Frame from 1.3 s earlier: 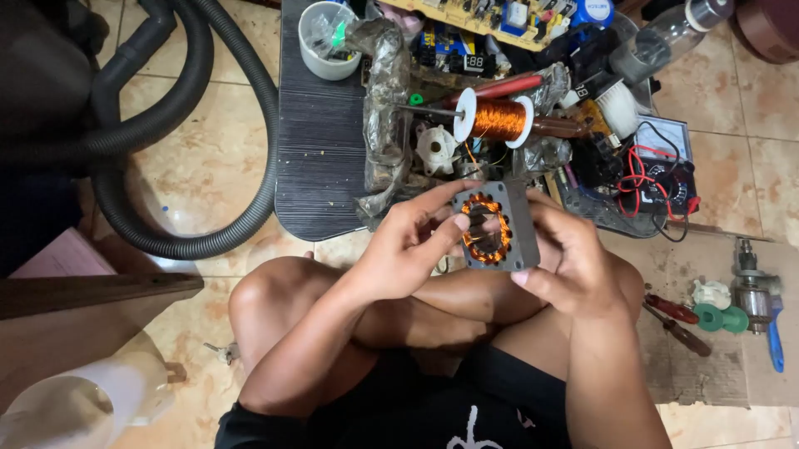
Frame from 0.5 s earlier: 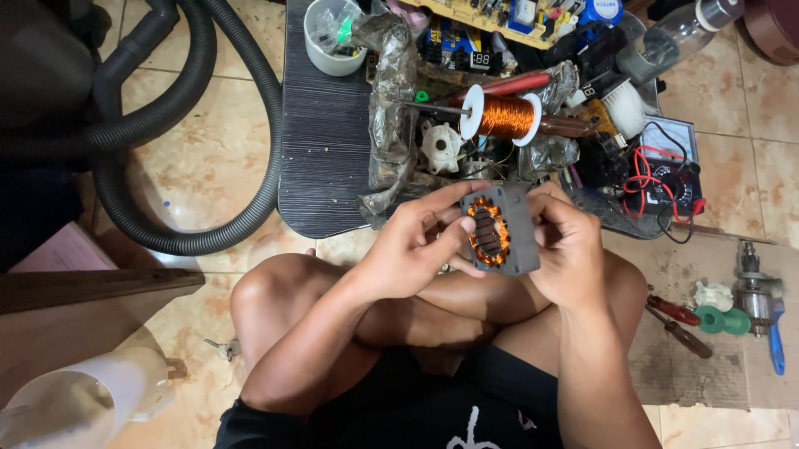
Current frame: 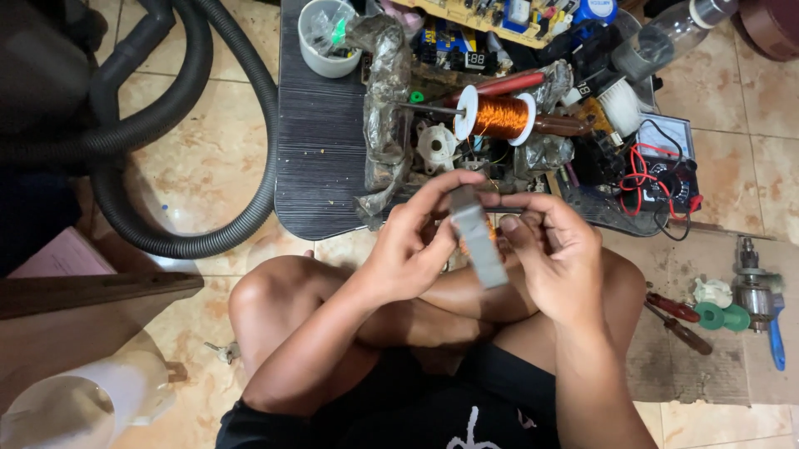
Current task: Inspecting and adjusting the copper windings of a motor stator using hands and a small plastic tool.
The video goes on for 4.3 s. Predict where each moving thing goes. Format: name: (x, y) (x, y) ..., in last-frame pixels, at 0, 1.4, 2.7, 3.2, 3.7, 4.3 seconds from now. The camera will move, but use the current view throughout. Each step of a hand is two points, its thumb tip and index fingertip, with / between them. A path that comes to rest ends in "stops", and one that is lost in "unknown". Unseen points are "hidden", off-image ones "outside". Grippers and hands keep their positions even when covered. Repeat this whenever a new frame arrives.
square metal motor stator with copper windings: (477, 236) (467, 259) (474, 231) (470, 229) (469, 223) (470, 223)
left hand: (455, 218)/(482, 171) (493, 293)/(472, 205) (465, 214)/(462, 216) (456, 212)/(456, 214) (452, 214)/(451, 211) (442, 207)/(452, 210)
right hand: (491, 221)/(488, 205) (484, 250)/(480, 243) (511, 242)/(494, 219) (495, 234)/(488, 228) (479, 248)/(468, 222) (488, 230)/(474, 230)

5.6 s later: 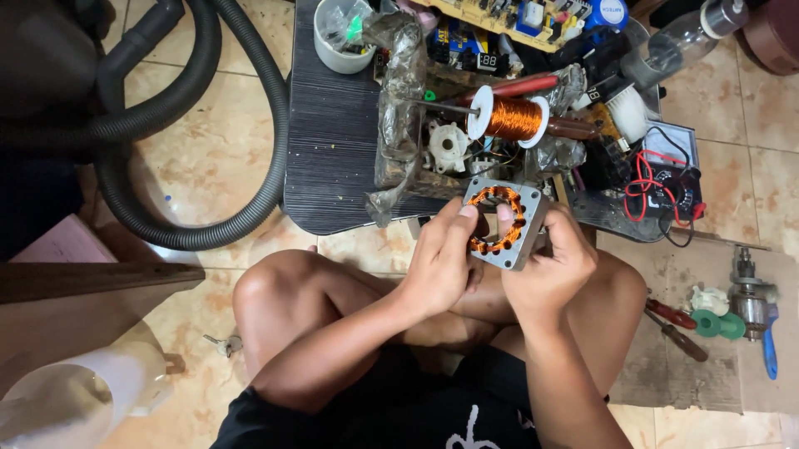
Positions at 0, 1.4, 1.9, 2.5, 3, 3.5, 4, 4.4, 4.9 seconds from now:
square metal motor stator with copper windings: (502, 222) (490, 213) (518, 243) (514, 253) (516, 254) (514, 252) (500, 247) (509, 238) (523, 217)
left hand: (463, 209)/(489, 228) (469, 214)/(479, 247) (475, 219)/(484, 260) (477, 229)/(510, 233) (483, 226)/(505, 253) (482, 222)/(503, 257) (466, 238)/(475, 272) (444, 181)/(480, 254) (496, 230)/(504, 199)
right hand: (508, 201)/(516, 214) (514, 217)/(518, 229) (506, 233)/(518, 240) (505, 236)/(514, 237) (510, 237)/(519, 241) (516, 236)/(523, 238) (504, 247)/(550, 227) (500, 251)/(510, 217) (504, 231)/(519, 213)

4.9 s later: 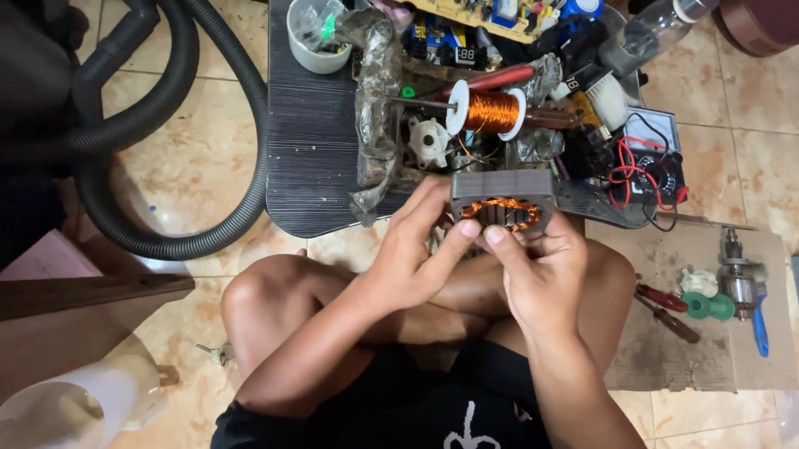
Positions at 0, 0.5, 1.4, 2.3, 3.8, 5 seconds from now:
square metal motor stator with copper windings: (502, 208) (483, 210) (490, 203) (487, 202) (477, 214) (434, 258)
left hand: (473, 223)/(481, 191) (453, 220)/(466, 196) (450, 199)/(467, 160) (446, 209)/(467, 164) (460, 225)/(476, 177) (433, 220)/(451, 240)
right hand: (485, 224)/(499, 205) (472, 246)/(493, 242) (489, 235)/(532, 179) (468, 250)/(534, 166) (469, 243)/(490, 224) (474, 234)/(453, 226)

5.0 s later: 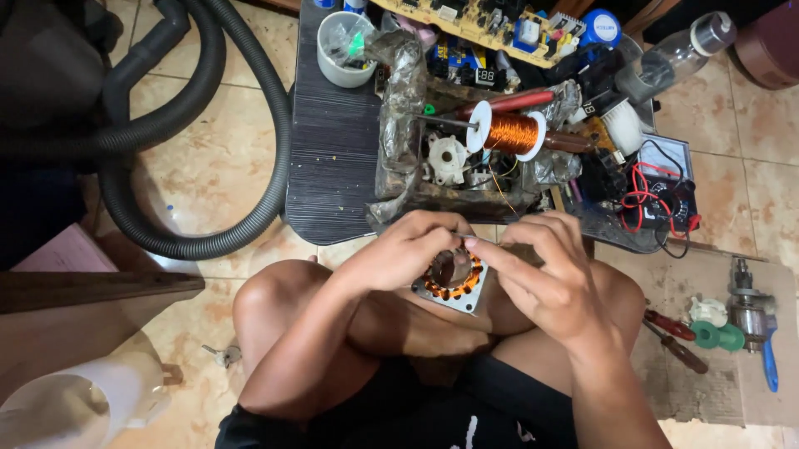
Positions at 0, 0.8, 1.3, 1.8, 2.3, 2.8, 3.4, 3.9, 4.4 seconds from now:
square metal motor stator with copper windings: (452, 272) (478, 256) (474, 237) (483, 223) (492, 225) (484, 226) (492, 233) stops
left hand: (452, 235)/(469, 255) (476, 231)/(475, 238) (465, 212)/(471, 212) (467, 211)/(467, 202) (473, 217)/(476, 204) (466, 206)/(475, 202) (465, 209)/(488, 223) (463, 206)/(486, 227) (461, 212)/(494, 224)
right hand: (493, 250)/(473, 241) (498, 229)/(503, 229) (520, 236)/(496, 226) (497, 255)/(477, 227) (502, 252)/(486, 240) (529, 282)/(499, 273) (492, 243)/(487, 242) (488, 259)/(486, 245) (488, 228)/(485, 229)

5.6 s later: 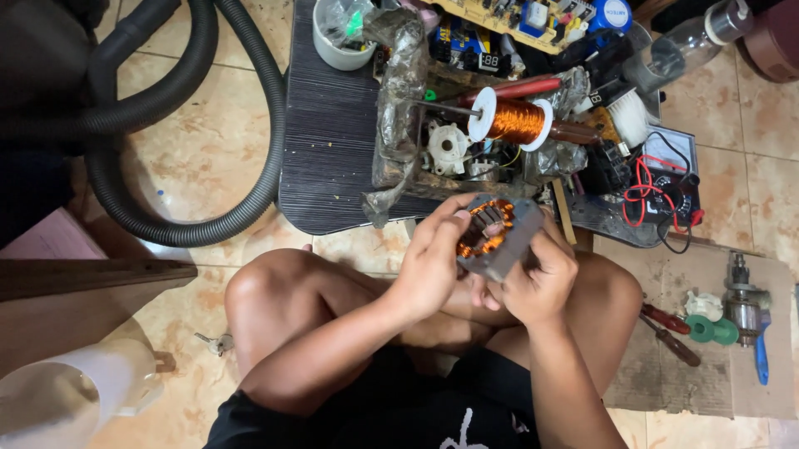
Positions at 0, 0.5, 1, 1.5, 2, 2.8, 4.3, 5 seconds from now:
square metal motor stator with copper windings: (496, 233) (483, 215) (490, 228) (516, 193) (489, 203) (502, 223) (494, 254) (492, 256)
left hand: (464, 217)/(499, 198) (462, 210)/(485, 231) (465, 199)/(483, 237) (493, 227)/(492, 181) (479, 230)/(461, 198) (485, 257)/(467, 223) (461, 269)/(488, 234) (458, 274)/(484, 231)
right hand: (502, 234)/(497, 232) (519, 222)/(522, 222) (522, 227)/(534, 249) (537, 225)/(543, 243) (506, 237)/(511, 245) (506, 233)/(507, 238) (499, 258)/(540, 216) (481, 269)/(494, 246)

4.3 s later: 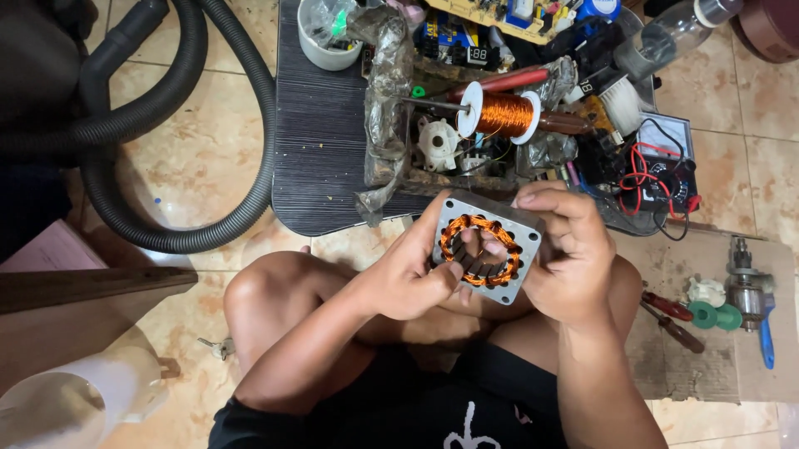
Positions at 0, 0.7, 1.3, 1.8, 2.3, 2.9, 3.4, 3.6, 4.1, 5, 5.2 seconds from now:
square metal motor stator with copper windings: (484, 247) (482, 249) (484, 262) (489, 269) (480, 272) (479, 252) (477, 239) (475, 237) (479, 241) (480, 228) (481, 226)
left hand: (452, 263)/(477, 227) (449, 269)/(473, 225) (447, 266)/(464, 238) (491, 291)/(471, 249) (459, 227)/(498, 215) (474, 230)/(476, 226) (472, 221)/(467, 208) (472, 218)/(463, 204) (476, 224)/(472, 213) (471, 213)/(471, 207) (467, 211)/(472, 208)
right hand: (490, 251)/(528, 208) (471, 263)/(484, 240) (475, 322)/(492, 245) (500, 264)/(536, 222) (481, 286)/(522, 225) (540, 242)/(530, 220) (506, 245)/(493, 231) (502, 250)/(492, 229) (499, 230)/(503, 244) (475, 262)/(481, 257) (475, 261)/(485, 244)

